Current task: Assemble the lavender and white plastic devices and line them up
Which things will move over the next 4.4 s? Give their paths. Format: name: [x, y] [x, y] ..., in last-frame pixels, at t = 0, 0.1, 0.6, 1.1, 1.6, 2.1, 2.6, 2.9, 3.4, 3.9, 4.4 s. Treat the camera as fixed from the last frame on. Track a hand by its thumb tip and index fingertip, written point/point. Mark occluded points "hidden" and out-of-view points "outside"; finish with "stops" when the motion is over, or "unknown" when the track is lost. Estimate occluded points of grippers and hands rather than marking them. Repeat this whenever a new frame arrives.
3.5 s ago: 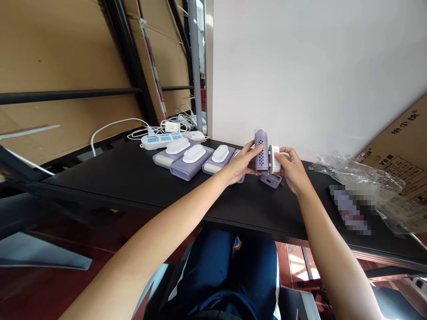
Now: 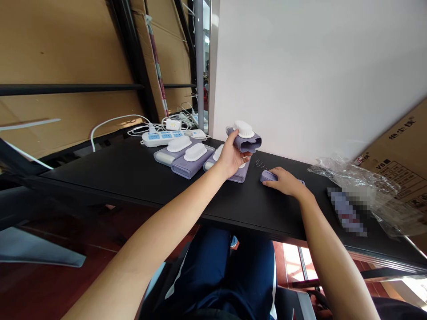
lavender plastic device body: [246, 140] [246, 140] [274, 176] [277, 183] stops
white oval brush attachment: [244, 129] [244, 129] [282, 171] [282, 175] stops
lavender end cap: [268, 177] [270, 174] [297, 179] [293, 179] [288, 177] [288, 177] hidden hidden hidden hidden hidden
small flat lavender plate: hidden hidden hidden hidden [294, 185] [290, 156] [262, 146] [266, 147] [271, 154] stops
metal wire spring: [260, 164] [260, 164] [260, 164] [260, 164] [260, 164] [299, 143] [283, 145] [277, 156] [278, 160] stops
left hand: [239, 128]/[248, 137] [240, 129]/[249, 138] [278, 171]/[273, 168] [273, 176]/[271, 167] [271, 168]/[275, 164] [275, 161]/[274, 171] [259, 150]/[257, 149] [260, 153]/[264, 145] [263, 159]/[269, 152] stops
right hand: [264, 182]/[266, 175] [266, 178]/[269, 172] [293, 184]/[295, 180] [286, 182]/[290, 178] [293, 188]/[294, 184] [293, 160]/[293, 161] [278, 162]/[286, 168] [272, 165]/[271, 155] [274, 165]/[271, 158] [269, 160]/[270, 161] [270, 162]/[270, 164]

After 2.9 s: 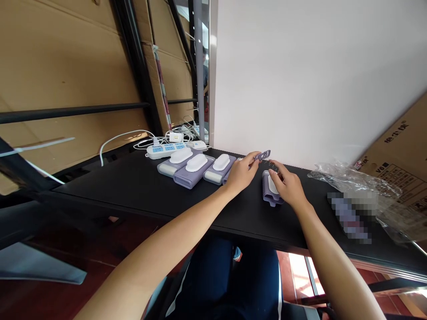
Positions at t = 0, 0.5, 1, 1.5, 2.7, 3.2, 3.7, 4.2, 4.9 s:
small flat lavender plate: [263, 156] [268, 162] [270, 160] [270, 160] [272, 162] [273, 164] [268, 164] stops
left hand: [258, 161]/[262, 153] [261, 167]/[267, 160] [262, 166]/[267, 159] [262, 166]/[267, 159] [265, 169]/[270, 161] [267, 169]/[270, 164] [265, 168]/[268, 164] [264, 166]/[269, 162] [263, 165]/[266, 162]
right hand: [270, 172]/[269, 162] [272, 172]/[269, 165] [267, 168]/[269, 168] [268, 169]/[268, 171] [271, 166]/[272, 171] [273, 166]/[273, 172] [269, 167]/[271, 174] stops

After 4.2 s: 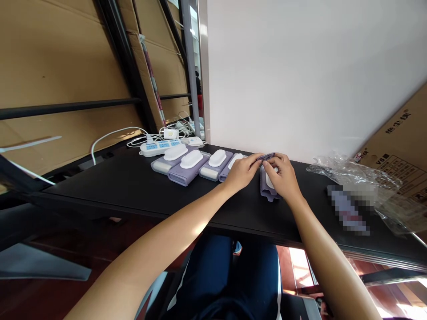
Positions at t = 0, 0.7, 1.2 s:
right hand: [265, 163]/[264, 166] [264, 165]/[266, 166] [275, 158]/[269, 160]

